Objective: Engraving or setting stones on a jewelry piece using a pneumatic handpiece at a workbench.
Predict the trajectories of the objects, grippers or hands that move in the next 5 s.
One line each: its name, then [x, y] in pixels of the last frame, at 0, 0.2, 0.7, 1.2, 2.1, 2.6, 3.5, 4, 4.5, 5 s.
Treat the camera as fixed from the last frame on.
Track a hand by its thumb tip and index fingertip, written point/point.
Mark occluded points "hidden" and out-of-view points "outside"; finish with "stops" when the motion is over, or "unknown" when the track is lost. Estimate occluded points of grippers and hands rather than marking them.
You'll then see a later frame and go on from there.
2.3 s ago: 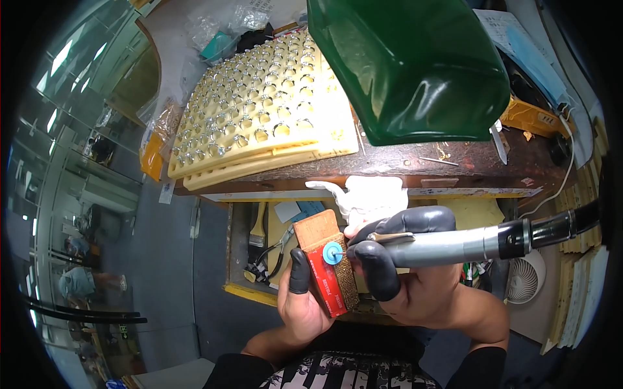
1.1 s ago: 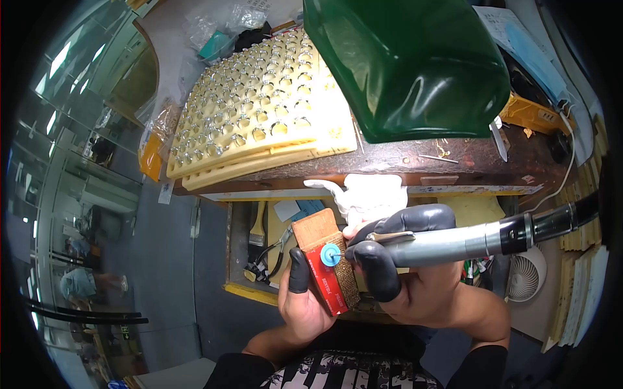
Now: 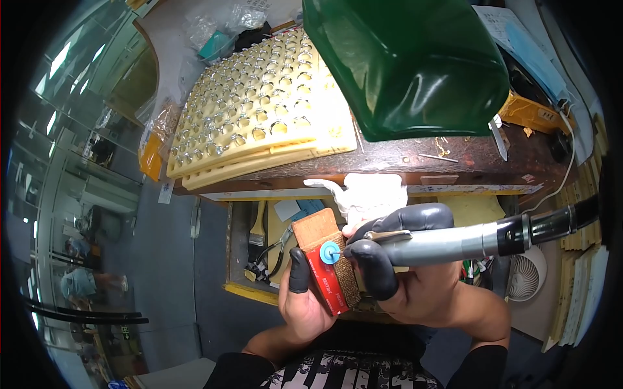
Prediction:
brown abrasive block with red tape: [326, 261] [327, 261] [327, 260] [327, 260] [326, 261] [327, 260] [333, 262] [334, 259] [196, 295] [237, 287]
silver rotary handpiece with blue wheel: [438, 245] [437, 245] [439, 245] [436, 248] [441, 250] [442, 251] [452, 272] [461, 272] [460, 270] [462, 258]
right hand: [357, 254]/[355, 250] [355, 255]/[354, 250] [357, 256]/[355, 251] [358, 262]/[356, 252] [368, 250]/[366, 251] [369, 255]/[367, 250] [366, 291]/[376, 293] [368, 291]/[379, 291] [403, 280]/[402, 256] [435, 252]/[419, 246]

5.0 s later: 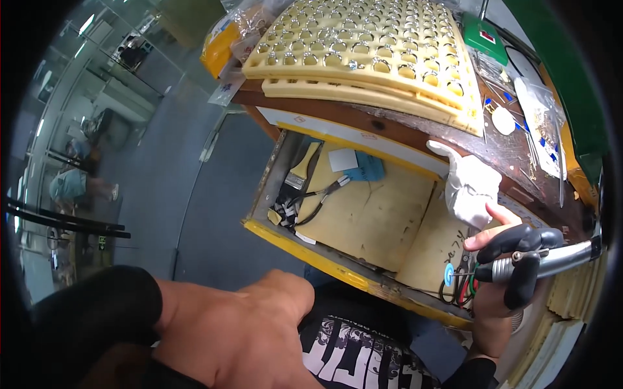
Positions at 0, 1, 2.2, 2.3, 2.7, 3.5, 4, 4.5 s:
brown abrasive block with red tape: [347, 233] [382, 232] [418, 246] stops
silver rotary handpiece with blue wheel: [540, 264] [543, 271] [519, 264] [518, 263] stops
right hand: [533, 251]/[503, 245] [484, 271]/[528, 241] [465, 250]/[489, 232] [465, 249]/[489, 231] [463, 247]/[483, 232] [455, 254]/[467, 235] [457, 254]/[466, 234] [458, 253]/[471, 233]

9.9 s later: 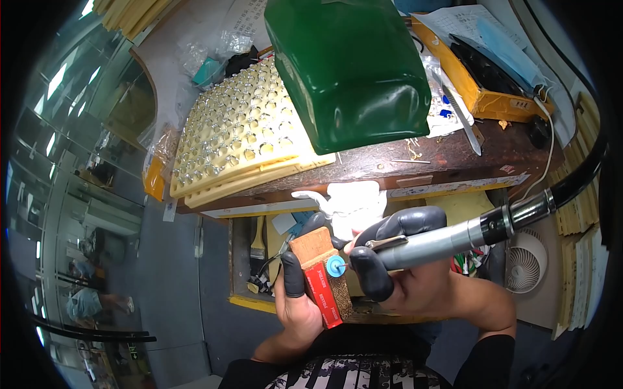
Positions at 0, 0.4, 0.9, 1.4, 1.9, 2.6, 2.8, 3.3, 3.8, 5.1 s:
silver rotary handpiece with blue wheel: [429, 245] [429, 245] [427, 244] [426, 243] [437, 255] [426, 283] [439, 275] [421, 279] [434, 262] [436, 242]
left hand: [280, 258]/[311, 226] [281, 257]/[313, 222] [279, 255]/[312, 221] [279, 257]/[312, 221] [276, 256]/[309, 222] [287, 256]/[324, 229] [279, 249]/[324, 234] [282, 250]/[326, 235] [276, 246]/[325, 236] [283, 254]/[317, 223]
right hand: [356, 269]/[352, 252] [355, 268]/[352, 250] [354, 260]/[361, 241] [352, 258]/[363, 244] [356, 286]/[353, 269] [352, 297]/[361, 273] [363, 299]/[376, 273] [352, 293]/[367, 275] [361, 285]/[362, 269] [364, 258]/[361, 255]

